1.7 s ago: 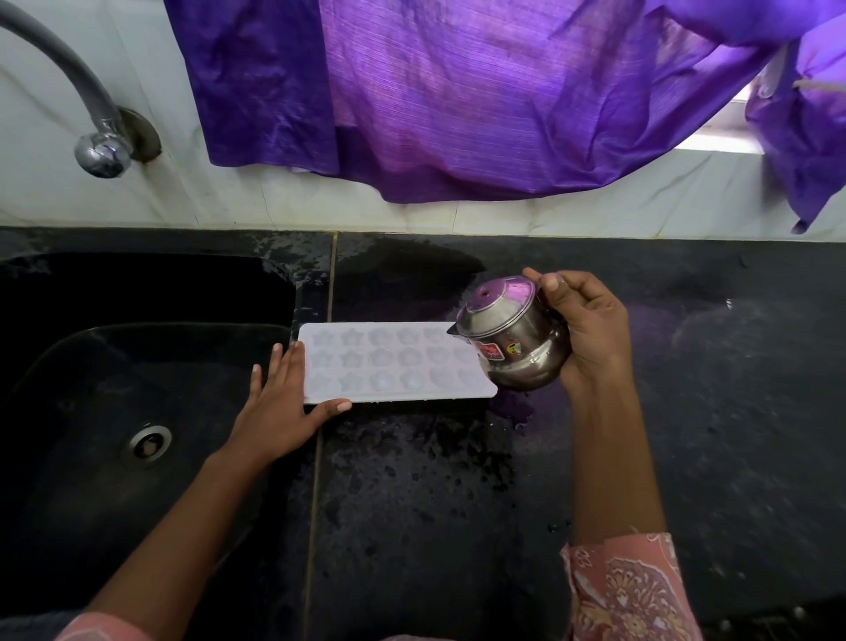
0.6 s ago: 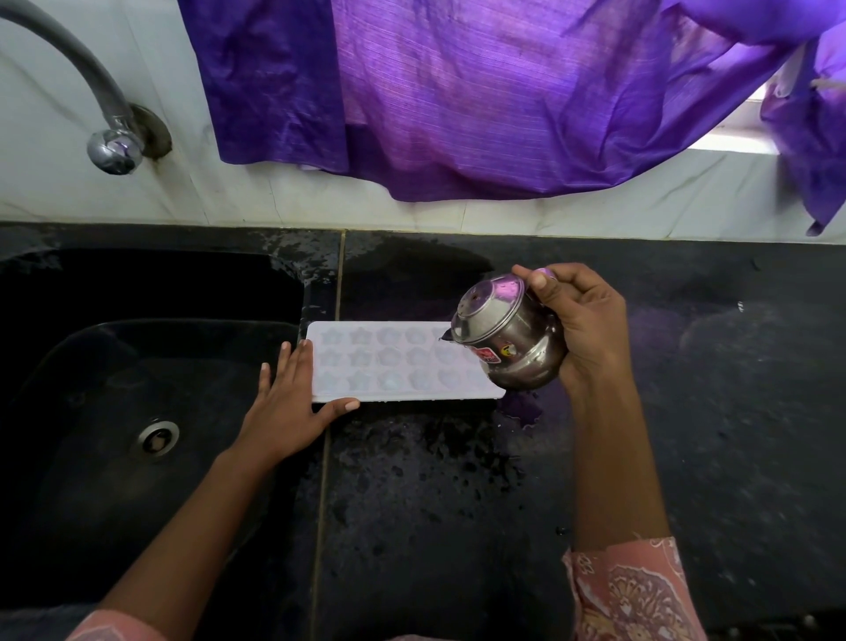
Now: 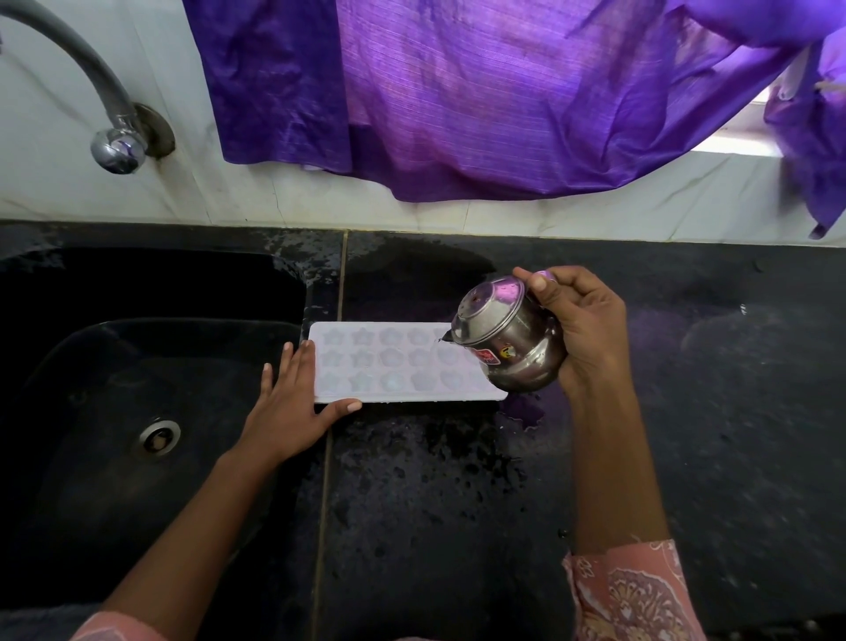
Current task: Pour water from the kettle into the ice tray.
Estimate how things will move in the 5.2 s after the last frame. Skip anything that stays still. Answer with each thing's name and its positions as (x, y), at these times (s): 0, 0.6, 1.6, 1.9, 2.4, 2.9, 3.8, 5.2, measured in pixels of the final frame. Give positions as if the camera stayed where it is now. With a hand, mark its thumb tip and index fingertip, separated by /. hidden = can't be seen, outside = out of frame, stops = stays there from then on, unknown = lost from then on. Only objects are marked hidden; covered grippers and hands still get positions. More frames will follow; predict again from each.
small steel kettle: (508, 333) (494, 333) (470, 336) (469, 334) (466, 333) (455, 331) (426, 336) (406, 331)
right hand: (527, 282)/(537, 276) (515, 280)/(526, 279) (474, 282)/(492, 279) (475, 279)/(491, 276) (474, 279)/(489, 275) (476, 273)/(481, 275) (429, 283)/(443, 279) (418, 277)/(429, 275)

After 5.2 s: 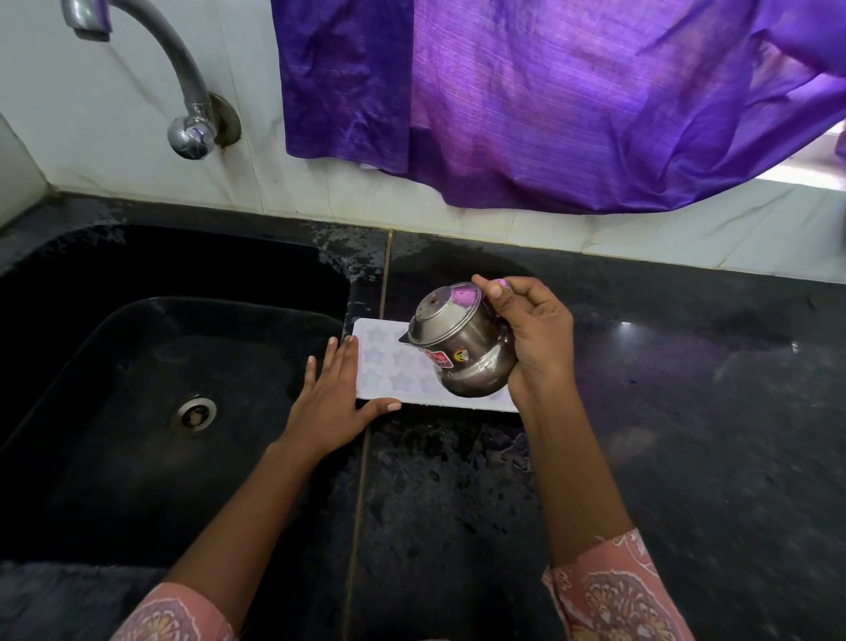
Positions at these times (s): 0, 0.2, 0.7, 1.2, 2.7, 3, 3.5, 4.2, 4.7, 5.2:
small steel kettle: (463, 338) (453, 337) (447, 336) (448, 332) (443, 305) (437, 267) (437, 274) stops
left hand: (399, 400)/(353, 330) (402, 402)/(353, 331) (400, 402)/(352, 331) (402, 403)/(352, 331) (435, 307)/(417, 271) (426, 276)/(414, 239) (423, 286)/(417, 250) (423, 289)/(383, 250) (410, 390)/(355, 305) (408, 410)/(365, 317)
right hand: (482, 286)/(489, 284) (463, 286)/(477, 284) (453, 285)/(467, 281) (455, 281)/(470, 278) (496, 271)/(484, 275) (478, 253)/(475, 247) (471, 265)/(475, 261) (481, 267)/(498, 260) (476, 409)/(535, 335) (472, 413)/(532, 338)

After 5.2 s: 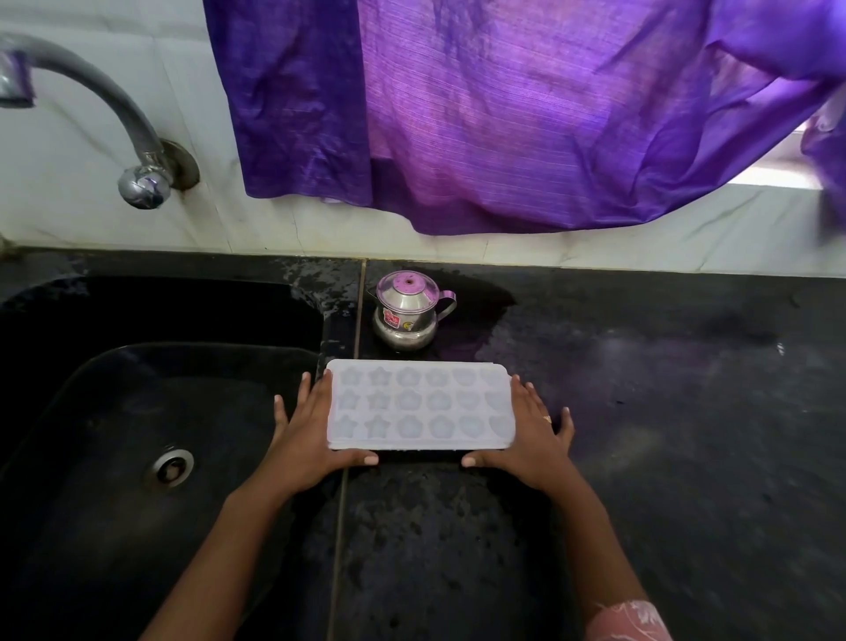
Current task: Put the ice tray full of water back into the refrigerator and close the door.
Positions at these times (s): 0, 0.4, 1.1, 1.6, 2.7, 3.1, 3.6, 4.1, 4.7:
white ice tray: (420, 404) (410, 413) (268, 543) outside hidden hidden hidden hidden hidden
left hand: (384, 461)/(337, 359) (375, 488)/(320, 370) outside/(63, 557) outside unknown
right hand: (453, 454)/(511, 367) (447, 472)/(507, 371) (318, 640)/(377, 453) outside/(147, 631) unknown

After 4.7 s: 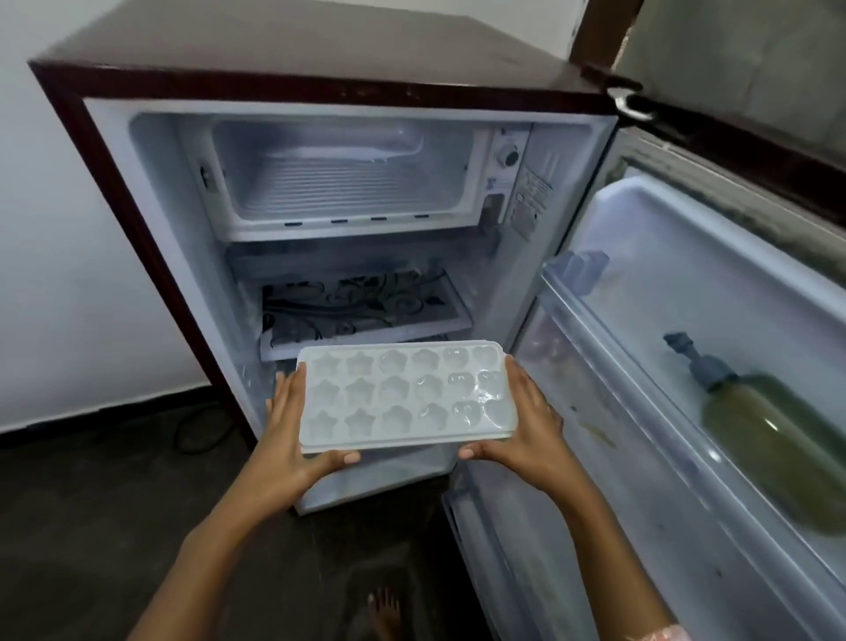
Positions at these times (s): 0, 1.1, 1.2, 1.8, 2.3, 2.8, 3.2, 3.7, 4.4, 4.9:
white ice tray: (406, 394) (358, 195) (358, 191) (352, 185) (343, 183) stops
maroon refrigerator door: (687, 423) (687, 423) (687, 423) (687, 423) (687, 423) (687, 423) (687, 423) (687, 423) (687, 423) (674, 509)
left hand: (368, 450)/(313, 344) (334, 226)/(297, 168) (327, 222)/(299, 168) (318, 212)/(278, 172) (316, 203)/(260, 165) (313, 276)/(272, 237) (313, 364)/(265, 313) (421, 510)/(360, 423) outside outside
right hand: (451, 449)/(494, 342) (389, 225)/(410, 177) (387, 222)/(408, 172) (382, 203)/(398, 160) (384, 194)/(415, 158) (362, 266)/(384, 242) (366, 365)/(393, 308) (509, 517)/(541, 446) unknown

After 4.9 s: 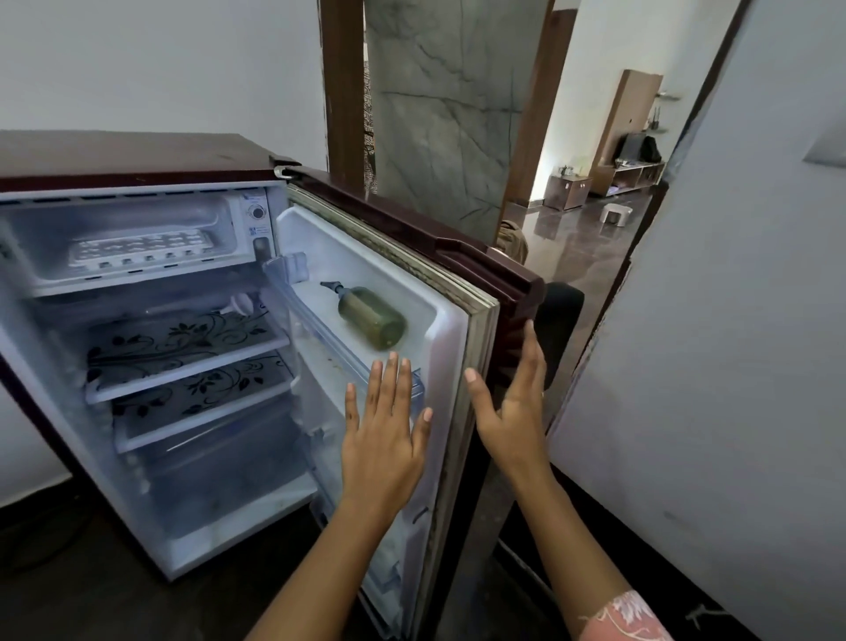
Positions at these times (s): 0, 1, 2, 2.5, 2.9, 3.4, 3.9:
maroon refrigerator door: (390, 397) (301, 408) (248, 369) (240, 366) (243, 349) (248, 335) (251, 338)
left hand: (425, 404)/(401, 357) (199, 445)/(153, 399) (14, 415)/outside (20, 391)/outside (12, 348)/outside (6, 332)/outside (4, 331)/outside
right hand: (464, 369)/(525, 314) (307, 418)/(334, 366) (63, 409)/(59, 348) outside outside outside outside

